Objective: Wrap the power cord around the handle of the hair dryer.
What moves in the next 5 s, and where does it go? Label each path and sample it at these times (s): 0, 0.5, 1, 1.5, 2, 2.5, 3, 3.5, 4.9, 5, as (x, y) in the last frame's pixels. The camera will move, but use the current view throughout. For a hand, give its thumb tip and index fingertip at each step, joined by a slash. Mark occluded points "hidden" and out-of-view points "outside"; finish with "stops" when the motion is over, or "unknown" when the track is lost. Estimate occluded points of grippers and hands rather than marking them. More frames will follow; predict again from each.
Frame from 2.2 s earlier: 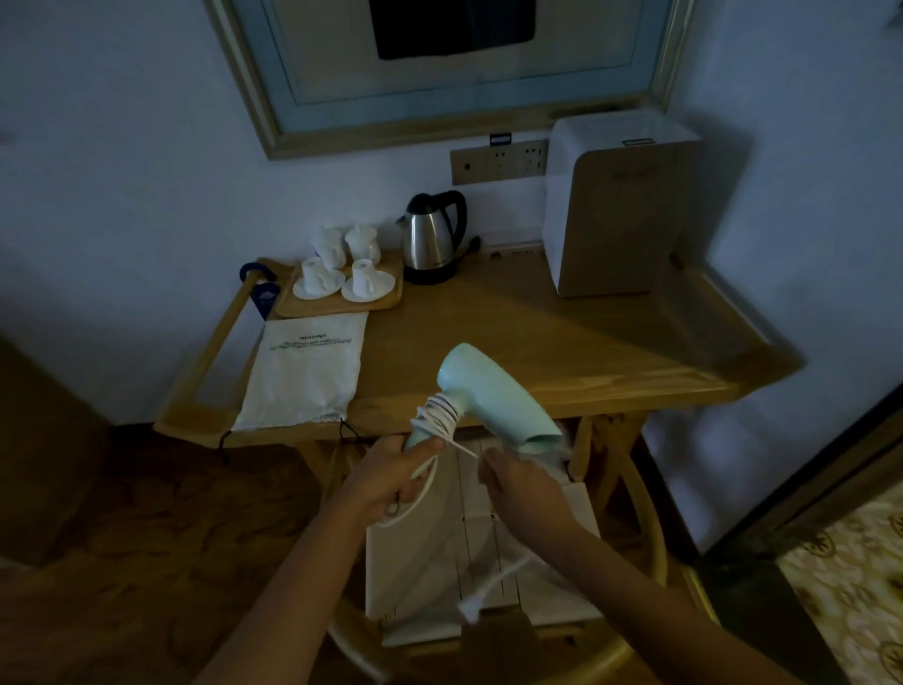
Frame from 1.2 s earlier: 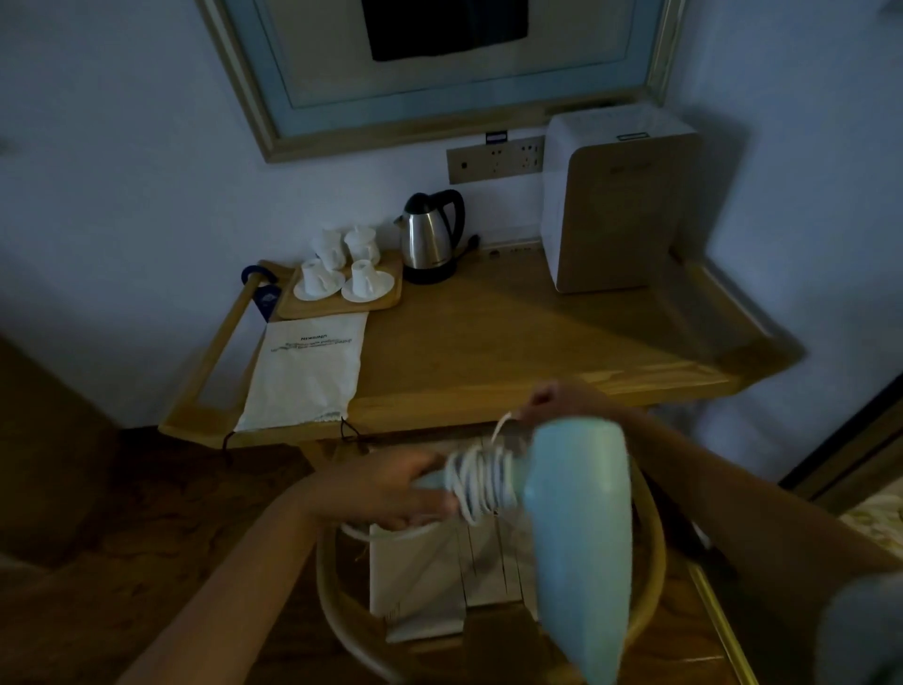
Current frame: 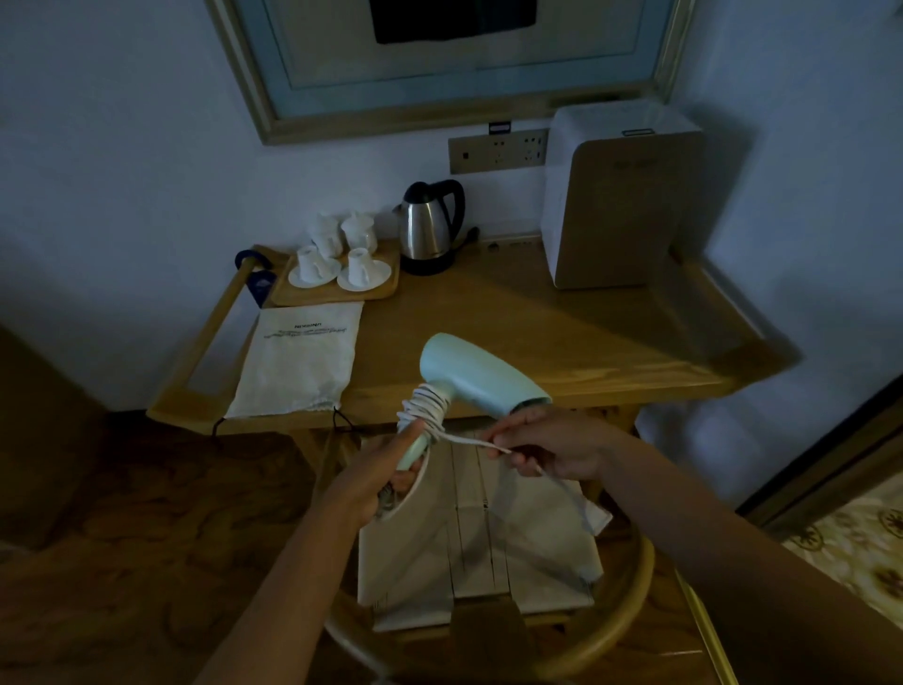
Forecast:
mint green hair dryer with white cord: (451, 384) (431, 363) (407, 334) (575, 486) (490, 372) (502, 368) (511, 360) (482, 359) (459, 373) (462, 375)
left hand: (424, 423)/(427, 452) (399, 409)/(412, 429) (380, 383)/(403, 417) (517, 511)/(505, 473) (453, 431)/(455, 442) (466, 431)/(474, 442) (469, 438)/(484, 437) (484, 412)/(471, 371) (473, 427)/(446, 394) (473, 431)/(449, 398)
right hand: (490, 443)/(474, 448) (499, 469)/(496, 484) (510, 449)/(503, 469) (509, 371)/(515, 382) (448, 450)/(453, 454) (472, 428)/(471, 413) (486, 427)/(475, 394) (472, 428)/(463, 400) (486, 478)/(499, 484) (485, 480)/(498, 483)

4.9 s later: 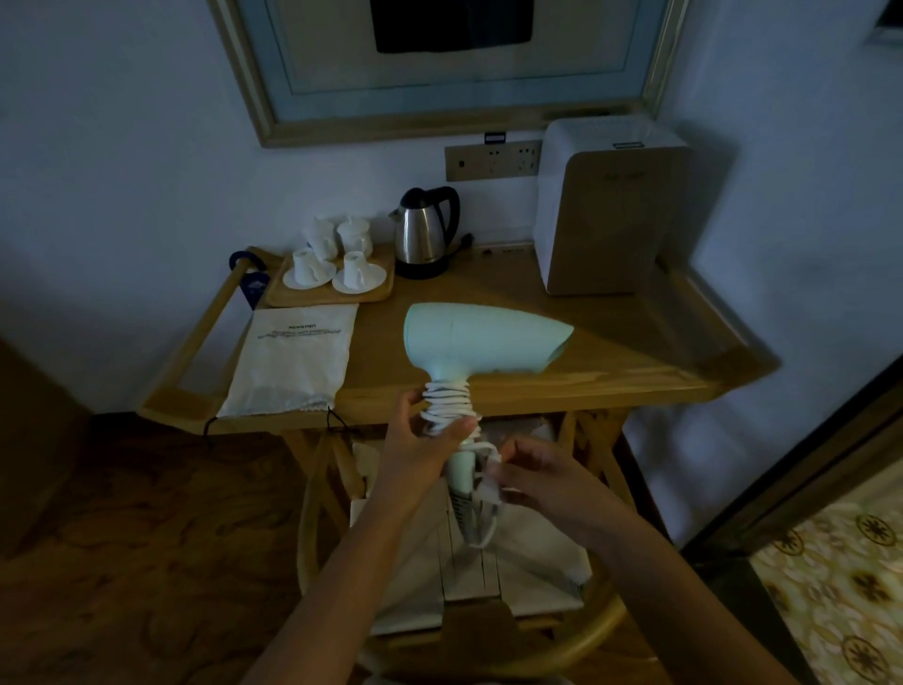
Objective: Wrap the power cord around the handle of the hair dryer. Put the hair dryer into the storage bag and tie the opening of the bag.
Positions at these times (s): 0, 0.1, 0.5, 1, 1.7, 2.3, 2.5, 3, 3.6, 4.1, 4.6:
mint green hair dryer with white cord: (459, 367) (461, 370) (458, 366) (441, 368) (416, 376) (455, 382) (467, 379) (493, 377) (446, 368) (444, 368) (474, 371)
white drawstring storage bag: (292, 359) (292, 359) (292, 359) (292, 359) (292, 359) (292, 359) (292, 359) (292, 359) (292, 359) (294, 360) (376, 354)
left hand: (471, 420)/(445, 389) (471, 425)/(448, 392) (463, 421)/(445, 389) (457, 417)/(439, 396) (441, 418)/(418, 395) (472, 428)/(453, 410) (476, 425)/(466, 411) (493, 422)/(487, 398) (352, 421)/(356, 415) (323, 392)/(317, 367) (416, 385)/(402, 361)
right hand: (484, 469)/(497, 474) (483, 471)/(496, 472) (466, 467)/(480, 470) (465, 469)/(479, 439) (514, 472)/(515, 476) (468, 463)/(461, 402) (483, 450)/(480, 402) (481, 439)/(496, 385) (438, 416)/(450, 370) (436, 410)/(448, 369) (461, 412)/(477, 375)

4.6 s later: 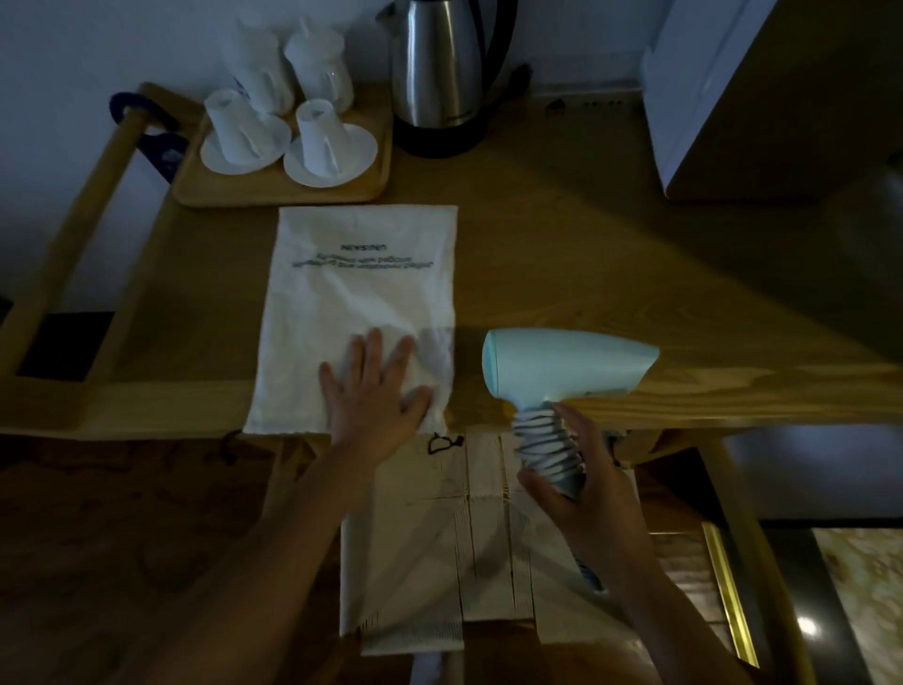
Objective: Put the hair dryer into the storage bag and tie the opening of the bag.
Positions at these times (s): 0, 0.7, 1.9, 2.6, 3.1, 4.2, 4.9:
mint green hair dryer with white cord: (545, 393) (655, 411) (523, 430) (515, 427) (495, 407) (542, 417) hidden
white drawstring storage bag: (358, 318) (517, 313) (510, 329) (518, 318) (504, 313) (554, 330) (577, 335)
left hand: (429, 382)/(404, 330) (526, 384)/(497, 336) (429, 390)/(434, 381) (462, 400)/(464, 380) (456, 413)/(464, 410) (535, 434)/(502, 423) (541, 440)/(512, 404)
right hand: (516, 477)/(550, 404) (626, 501)/(666, 428) (522, 502)/(527, 413) (506, 522)/(532, 416) (515, 397)/(523, 378) (576, 457)/(576, 448) (665, 468)/(664, 460)

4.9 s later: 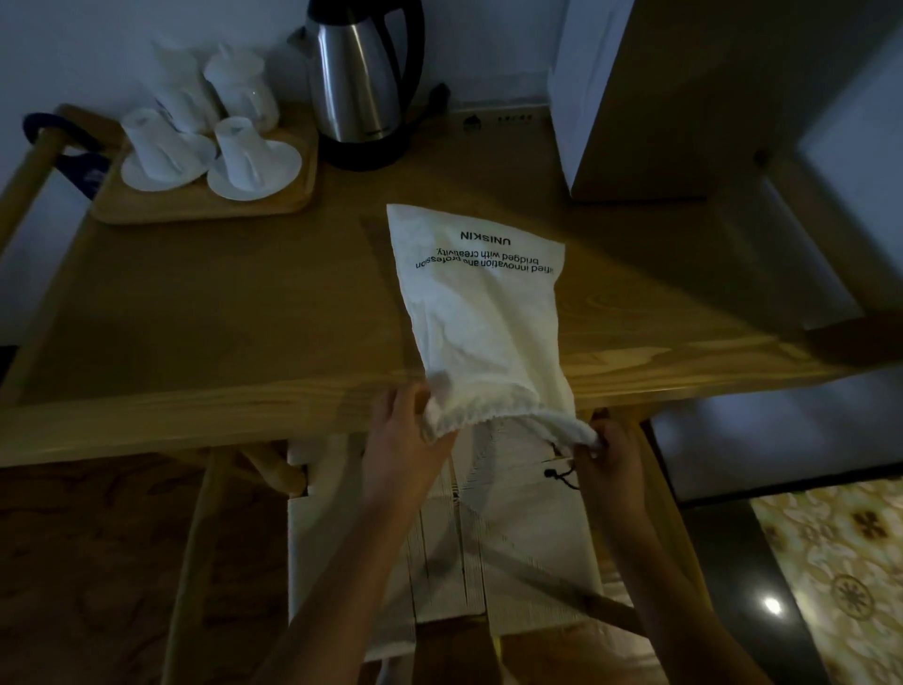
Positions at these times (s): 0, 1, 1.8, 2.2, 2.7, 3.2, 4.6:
white drawstring storage bag: (487, 325) (472, 328) (453, 314) (452, 314) (451, 312) (450, 318) (454, 319)
left hand: (459, 426)/(432, 394) (425, 418)/(407, 363) (414, 450)/(422, 433) (406, 441)/(424, 453) (361, 417)/(348, 432) (349, 461)/(352, 463) (419, 263)/(415, 234)
right hand: (576, 443)/(575, 436) (494, 381)/(517, 320) (548, 401)/(538, 396) (508, 421)/(493, 440) (557, 414)/(547, 434) (560, 455)/(565, 470) (447, 239)/(437, 223)

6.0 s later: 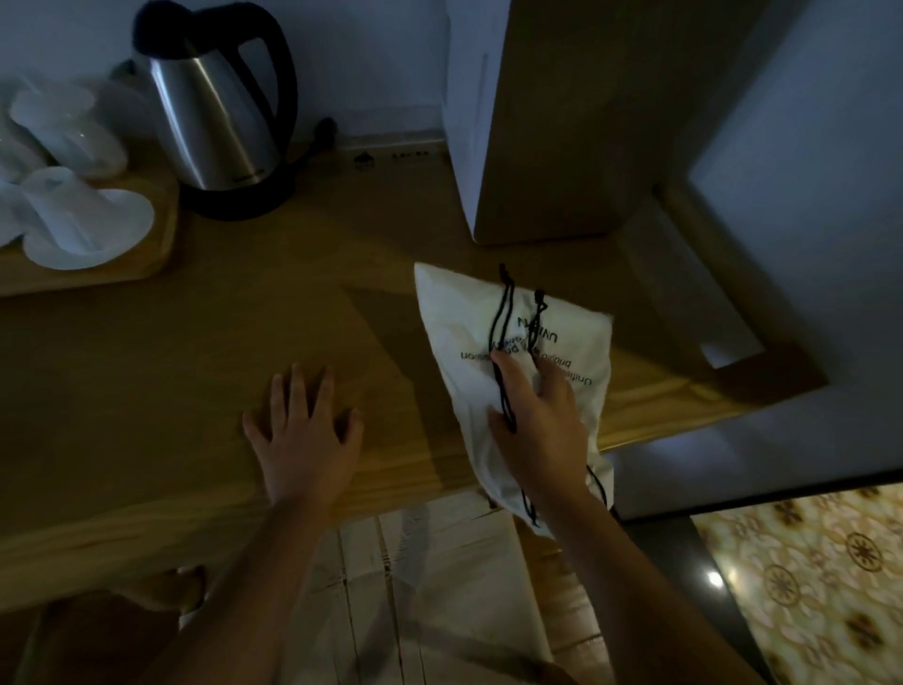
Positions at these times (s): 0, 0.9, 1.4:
white drawstring storage bag: (522, 388) (616, 320) (611, 315)
right hand: (489, 408)/(496, 351) (570, 333)/(586, 282) (562, 326)/(582, 271)

